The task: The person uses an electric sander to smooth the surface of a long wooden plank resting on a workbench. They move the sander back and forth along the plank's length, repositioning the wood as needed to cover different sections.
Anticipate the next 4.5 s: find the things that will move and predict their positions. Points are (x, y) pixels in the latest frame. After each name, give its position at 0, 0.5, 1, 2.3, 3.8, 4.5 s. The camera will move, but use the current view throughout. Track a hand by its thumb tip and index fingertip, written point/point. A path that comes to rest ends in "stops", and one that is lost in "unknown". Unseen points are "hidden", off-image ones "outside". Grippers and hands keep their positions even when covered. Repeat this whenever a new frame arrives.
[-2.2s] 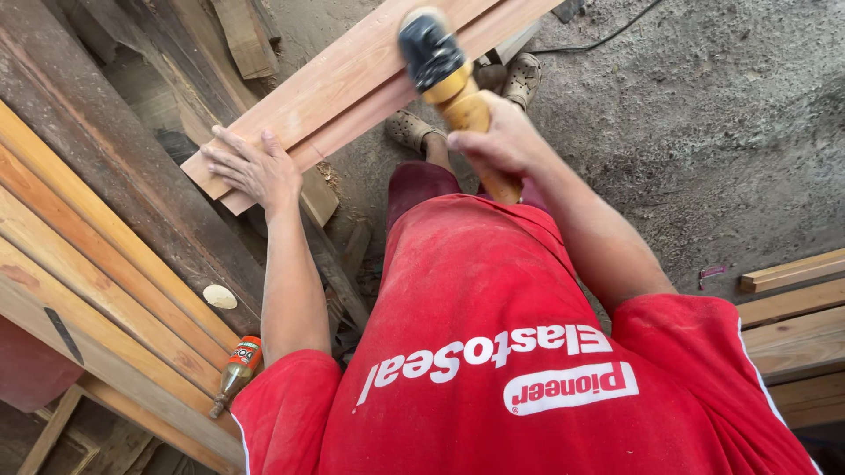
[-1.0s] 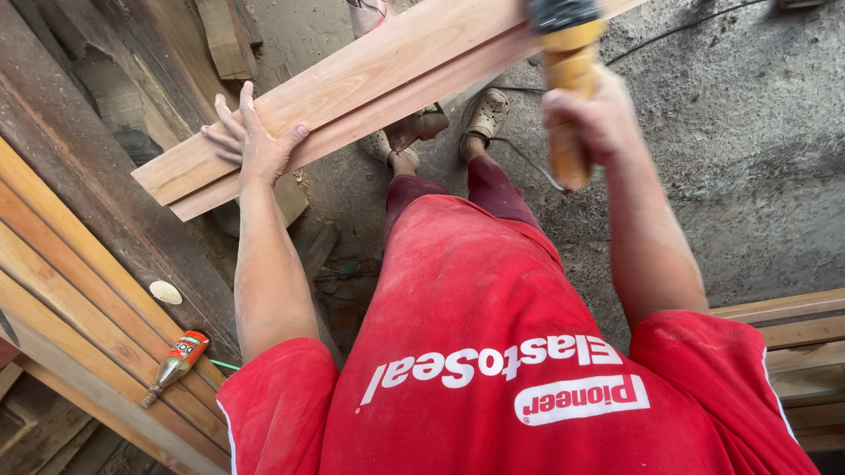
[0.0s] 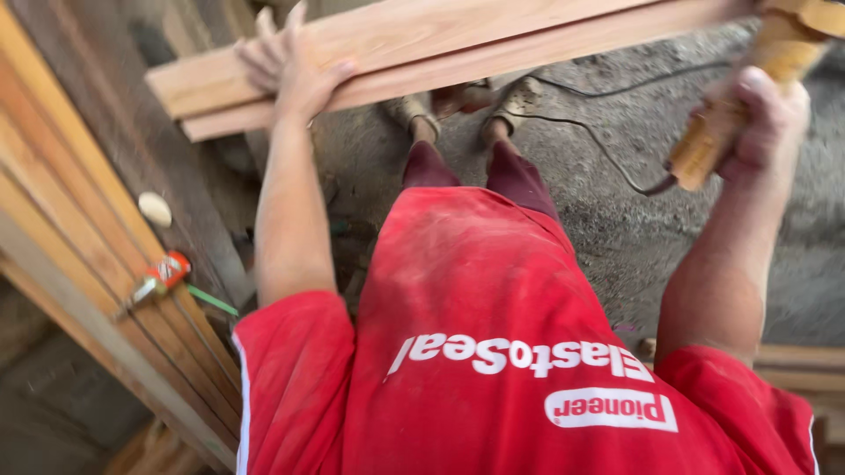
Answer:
yellow and black electric sander: (753, 86) (448, 106) (331, 114) (293, 98) (551, 92) (618, 56)
long wooden plank: (429, 46) (375, 58) (319, 70) (316, 61) (374, 56) (447, 44)
right hand: (743, 78)/(742, 61) (437, 142)/(443, 126) (325, 151)/(340, 134) (289, 131)/(305, 115) (532, 77)/(549, 63) (593, 78)/(603, 57)

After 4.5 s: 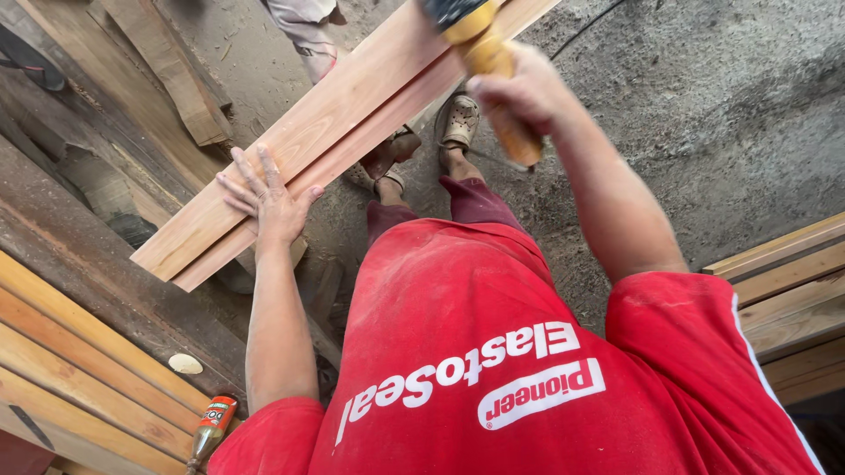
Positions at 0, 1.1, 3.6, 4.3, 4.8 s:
yellow and black electric sander: (486, 59) (608, 14) (246, 216) (161, 285) (137, 305)
long wooden plank: (357, 112) (364, 104) hidden (195, 186) (192, 183)
right hand: (474, 88)/(476, 65) (594, 37)/(591, 30) (263, 256)/(267, 224) (179, 313)/(182, 290) (154, 334)/(162, 307)

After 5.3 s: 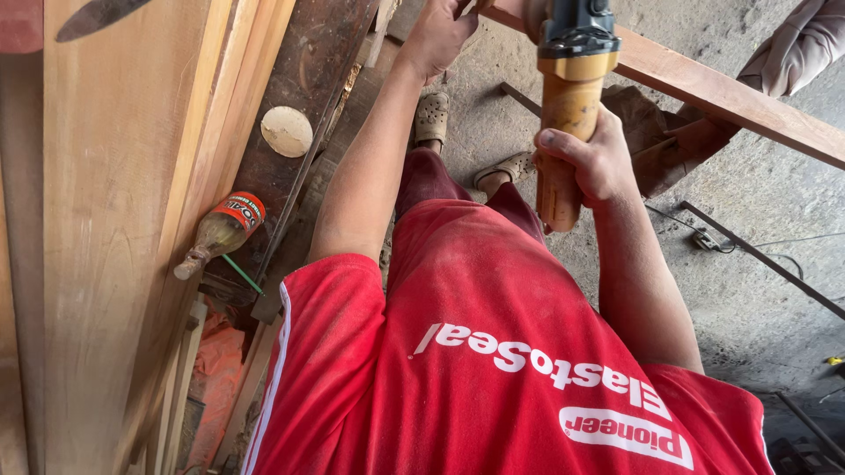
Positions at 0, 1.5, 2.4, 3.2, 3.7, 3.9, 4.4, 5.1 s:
yellow and black electric sander: (572, 95) (749, 185) (566, 101) (746, 210) (664, 154) (724, 187) (732, 184) (836, 231)
long wooden plank: (660, 69) (679, 82) (662, 71) (594, 41) (584, 36) (613, 49) (640, 65) (669, 80)
left hand: (477, 16)/(486, 7) outside outside (499, 1)/outside (501, 11)/outside (500, 18)/outside (576, 45)/(619, 21) (583, 51)/(608, 30)
right hand: (541, 134)/(548, 112) (730, 189)/(720, 179) (545, 123)/(550, 110) (750, 197)/(735, 185) (649, 172)/(648, 158) (708, 196)/(699, 184) (719, 197)/(714, 183) (823, 243)/(811, 228)

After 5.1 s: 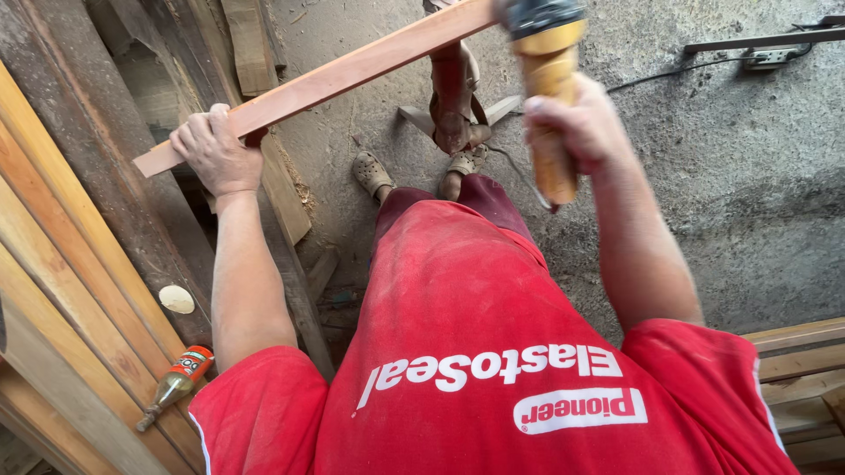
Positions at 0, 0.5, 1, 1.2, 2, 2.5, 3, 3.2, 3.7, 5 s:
yellow and black electric sander: (549, 77) (609, 51) (439, 99) (505, 80) (270, 166) (232, 180) (484, 99) (605, 73) (691, 47) outside
long wooden plank: (346, 73) (360, 63) (335, 72) (323, 80) (317, 81) (341, 70) (315, 82) (329, 76) (325, 82) (443, 23)
left hand: (245, 128)/(223, 114) (228, 138)/(224, 107) (222, 135)/(217, 102) (226, 130)/(222, 103) (141, 166)/(166, 137) (157, 152)/(193, 154) (145, 158)/(150, 150) (149, 160)/(140, 152) (413, 68)/(378, 17) (402, 46)/(395, 30)
right hand: (534, 104)/(539, 87) (586, 78)/(582, 67) (432, 130)/(440, 114) (488, 104)/(491, 91) (273, 201)/(287, 180) (237, 214)/(248, 190) (469, 116)/(477, 103) (591, 79)/(592, 70) (677, 55)/(669, 43) (750, 5)/outside

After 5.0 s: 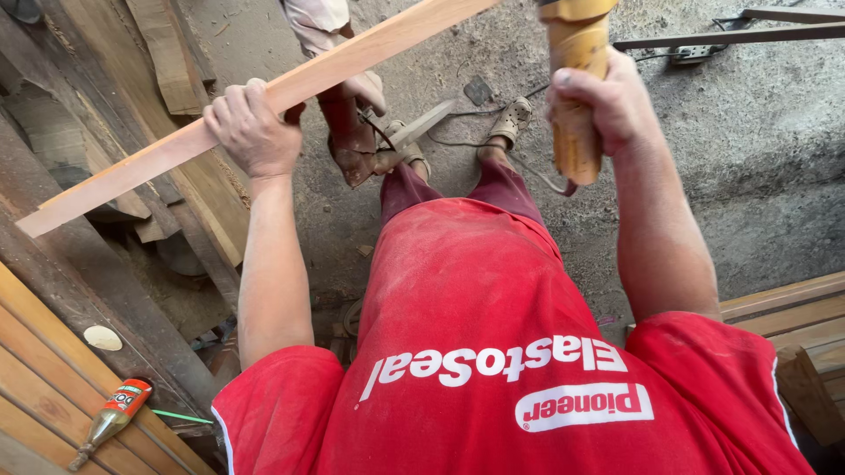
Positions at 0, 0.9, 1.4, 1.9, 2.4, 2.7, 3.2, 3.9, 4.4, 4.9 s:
yellow and black electric sander: (578, 59) (505, 78) (477, 83) (315, 159) (531, 73) outside outside outside outside outside
long wooden plank: (310, 79) (287, 90) (284, 102) (251, 121) (314, 75) (376, 42) (453, 11) outside outside outside
left hand: (273, 102)/(258, 92) (271, 107)/(255, 83) (180, 143)/(145, 127) (173, 138)/(146, 122) (331, 107)/(262, 49) (458, 24)/outside (438, 18)/outside (475, 7)/(438, 4) (481, 8)/outside (434, 27)/(434, 7)
right hand: (557, 79)/(558, 60) (499, 108)/(498, 90) (461, 114)/(462, 100) (315, 188)/(318, 161) (514, 97)/(519, 78) (674, 20)/(668, 8) outside outside outside (701, 25)/(690, 6)

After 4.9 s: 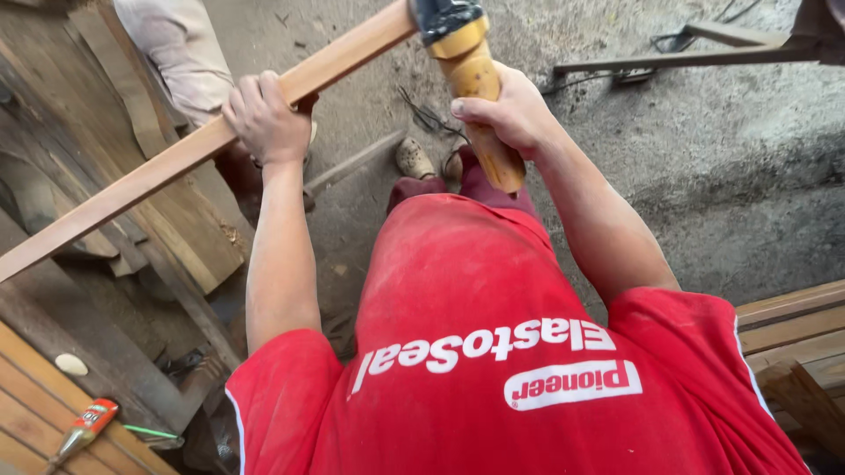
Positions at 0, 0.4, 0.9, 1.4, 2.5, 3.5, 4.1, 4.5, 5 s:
yellow and black electric sander: (470, 77) (581, 27) outside outside outside (618, 4) outside outside outside
long wooden plank: (297, 84) (360, 52) outside outside outside (337, 69) (364, 29) stops
left hand: (284, 109)/(273, 97) (380, 72)/(340, 4) outside outside outside (394, 34)/outside (636, 157)/(654, 104) (780, 201)/(826, 189) (833, 190)/(831, 182)
right hand: (457, 115)/(461, 94) (564, 56)/(565, 37) outside outside outside (608, 39)/(602, 21) (707, 21)/(690, 9) outside/(823, 89) outside

